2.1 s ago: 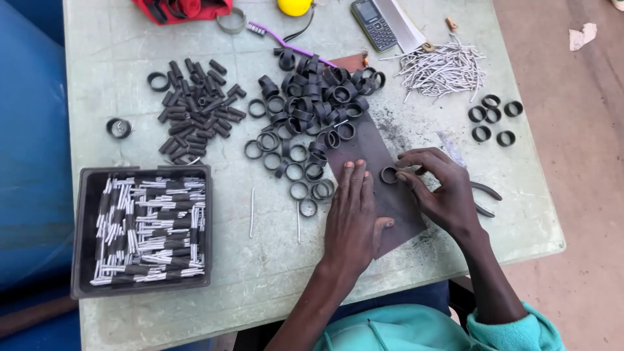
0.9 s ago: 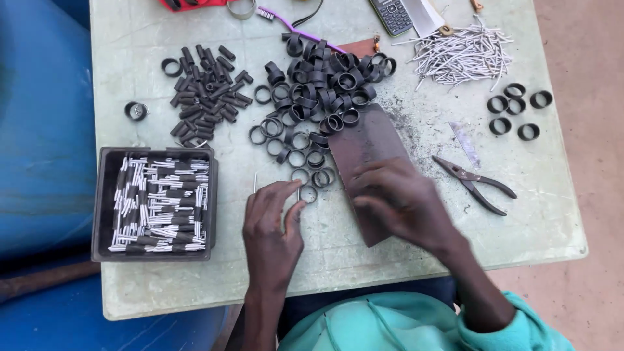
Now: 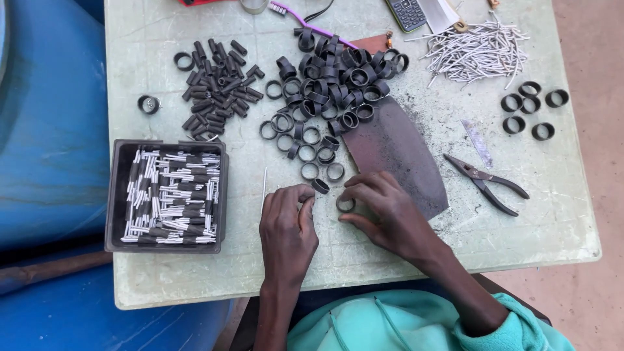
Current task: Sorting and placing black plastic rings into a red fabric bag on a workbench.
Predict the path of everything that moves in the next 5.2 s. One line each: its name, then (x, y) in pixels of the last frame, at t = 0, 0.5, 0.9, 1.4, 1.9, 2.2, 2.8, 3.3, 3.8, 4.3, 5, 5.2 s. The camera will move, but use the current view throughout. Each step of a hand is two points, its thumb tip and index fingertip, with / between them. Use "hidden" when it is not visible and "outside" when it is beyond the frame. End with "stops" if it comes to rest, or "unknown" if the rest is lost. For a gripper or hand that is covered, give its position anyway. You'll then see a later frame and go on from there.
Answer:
black plastic ring: (345, 204) (341, 203) (344, 197) (463, 132) (443, 122) stops
black plastic ring: (320, 186) (300, 196) (337, 206) (467, 131) (464, 122) (459, 137) (459, 137) (459, 137) (459, 137) hidden hidden hidden
black plastic ring: (309, 172) (309, 172) (314, 183) (320, 196) (315, 198) (341, 192) (391, 194) (436, 148) (432, 151) stops
black plastic ring: (334, 173) (334, 173) (334, 173) (334, 173) (334, 173) (334, 173) (334, 173) (334, 173) (323, 183) (431, 149) (444, 130) hidden
black plastic ring: hidden (309, 172) (309, 172) (309, 172) (309, 172) (309, 172) (309, 172) (309, 172) (305, 176) (362, 180) (435, 107) (430, 105)
left hand: (310, 198)/(313, 194) (296, 203)/(295, 199) (335, 214)/(328, 209) (316, 210)/(322, 193) (312, 212)/(316, 202) (339, 204)/(343, 200) (389, 205)/(395, 198) (314, 196)/(319, 181) (315, 194)/(325, 193) (366, 187)/(377, 155) (347, 135)/(359, 119) (339, 139)/(347, 123)
right hand: (342, 217)/(343, 200) (339, 224)/(339, 206) (348, 217)/(344, 205) (449, 145)/(460, 143) (461, 132)/(458, 121) (437, 170)/(435, 153) (416, 195)/(428, 165) (440, 162)/(442, 153) (359, 189)/(354, 182) (426, 140)/(416, 139) (444, 117)/(443, 112) (426, 119)/(426, 108)

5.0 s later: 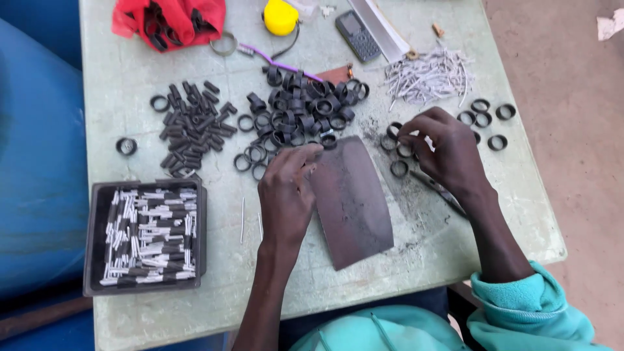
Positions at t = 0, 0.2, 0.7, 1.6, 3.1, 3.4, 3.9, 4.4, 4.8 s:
black plastic ring: (395, 130) (390, 128) (380, 125) stops
black plastic ring: (329, 142) (329, 142) (317, 155) (326, 151) (417, 134) (416, 131) hidden hidden hidden
black plastic ring: hidden hidden hidden hidden (299, 185) (298, 185) (320, 164) (336, 171) (371, 182)
left hand: (314, 163)/(324, 147) (309, 166)/(315, 151) (314, 167)/(321, 164) (324, 163)/(328, 159) (287, 188)/(292, 167) (295, 184)/(298, 171) (321, 178)/(319, 173) (333, 188)/(332, 176) (354, 192)/(356, 176)
right hand: (404, 138)/(401, 134) (388, 141)/(386, 132) (388, 134)/(388, 128) (401, 132)/(394, 110) (421, 133)/(417, 129) (431, 124)/(431, 114) (334, 192)/(336, 175) (416, 137)/(422, 127) (381, 196)/(374, 186)

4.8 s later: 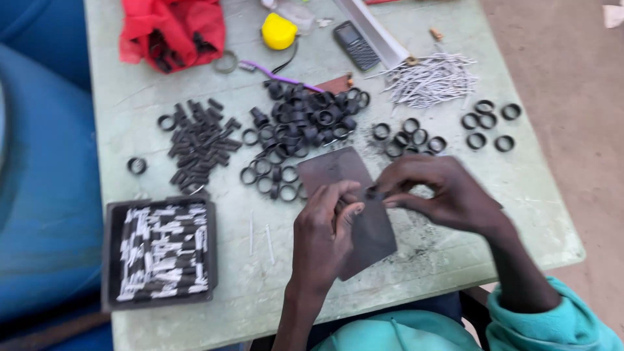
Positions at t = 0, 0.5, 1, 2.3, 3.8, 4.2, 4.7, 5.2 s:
black plastic ring: (373, 193) (430, 149) hidden hidden hidden hidden hidden hidden
black plastic ring: hidden (302, 192) (300, 202) (330, 203) (414, 172) (403, 169) stops
black plastic ring: hidden hidden hidden (261, 204) (274, 219) (266, 214) (354, 209) (388, 198)
left hand: (357, 203)/(359, 186) (301, 208)/(299, 189) (294, 220)/(300, 205) (322, 214)/(333, 208) (277, 229)/(275, 218) (267, 224)/(266, 221) (347, 230)/(362, 215) (307, 169)/(307, 158)
right hand: (384, 207)/(377, 196) (425, 151)/(432, 141) (413, 165)/(415, 156) (353, 212)/(355, 184) (420, 174)/(423, 163) (405, 185)/(405, 175) (377, 230)/(366, 208) (414, 186)/(414, 184)

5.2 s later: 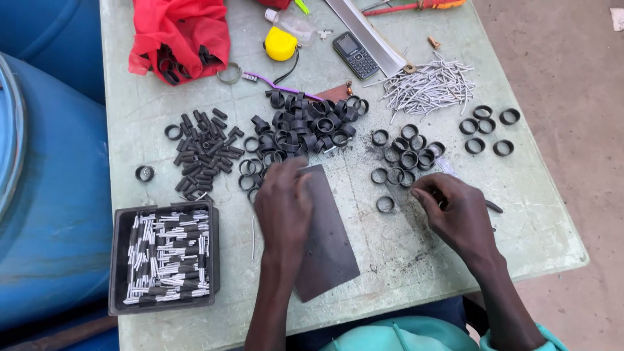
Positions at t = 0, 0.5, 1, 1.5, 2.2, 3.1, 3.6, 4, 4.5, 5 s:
black plastic ring: hidden (326, 124) (377, 172) (409, 200) stops
left hand: (307, 175)/(307, 164) (331, 156)/(333, 143) (376, 184)/(371, 170) (379, 204)/(384, 193) (346, 152)/(345, 144) (351, 151)/(359, 130) (383, 191)/(389, 185) (364, 148)/(366, 139) (408, 178)/(403, 176) (362, 128)/(358, 112)
right hand: (412, 192)/(413, 190) (421, 194)/(420, 192) (389, 188)/(385, 174) (420, 203)/(419, 187) (437, 205)/(434, 200) (436, 199)/(437, 184) (429, 199)/(431, 172) (431, 201)/(442, 184) (451, 194)/(459, 175) (444, 207)/(451, 170)

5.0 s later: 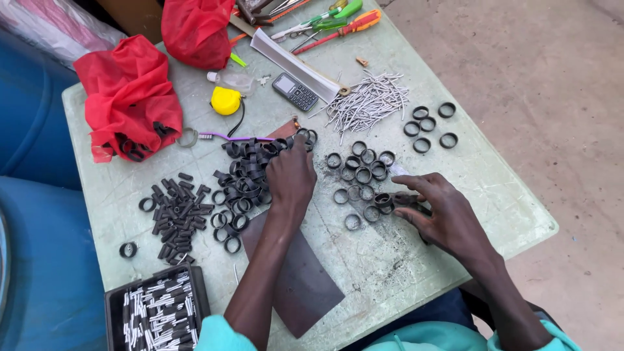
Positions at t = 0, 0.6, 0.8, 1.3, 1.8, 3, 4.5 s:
black plastic ring: hidden (452, 284) (440, 253) (395, 201) (402, 200) stops
black plastic ring: hidden (309, 171) (314, 174) (342, 202) hidden hidden hidden
left hand: (311, 157)/(304, 144) (298, 172)/(294, 171) (306, 178)/(302, 173) (338, 214)/(339, 213) (338, 170)/(339, 174) (325, 160)/(321, 143) (281, 178)/(277, 158)
right hand: (399, 212)/(394, 177) (442, 303)/(451, 271) (440, 263)/(440, 243) (391, 215)/(388, 192) (409, 191)/(409, 187) (416, 179)/(414, 175) (398, 174)/(399, 161)

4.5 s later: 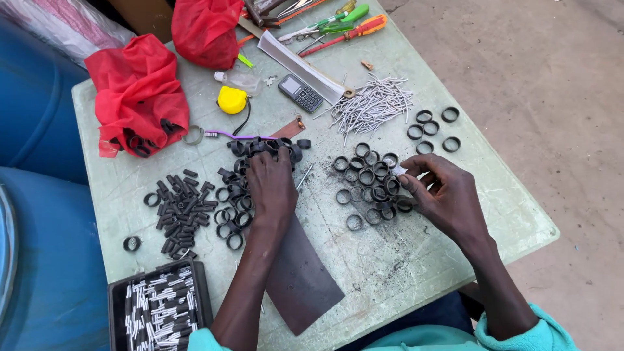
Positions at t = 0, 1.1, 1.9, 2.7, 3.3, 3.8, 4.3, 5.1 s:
left hand: (285, 179)/(282, 158) (343, 210)/(352, 212) (343, 225)/(340, 216) (290, 172)/(284, 158) (321, 182)/(323, 167) (296, 162)/(292, 162) (275, 155)/(277, 148) (304, 140)/(304, 130)
right hand: (401, 177)/(402, 165) (362, 216)/(358, 215) (404, 185)/(401, 179) (393, 184)/(390, 174) (409, 180)/(403, 172) (412, 184)/(406, 176) (412, 185)/(406, 177) (427, 180)/(419, 173)

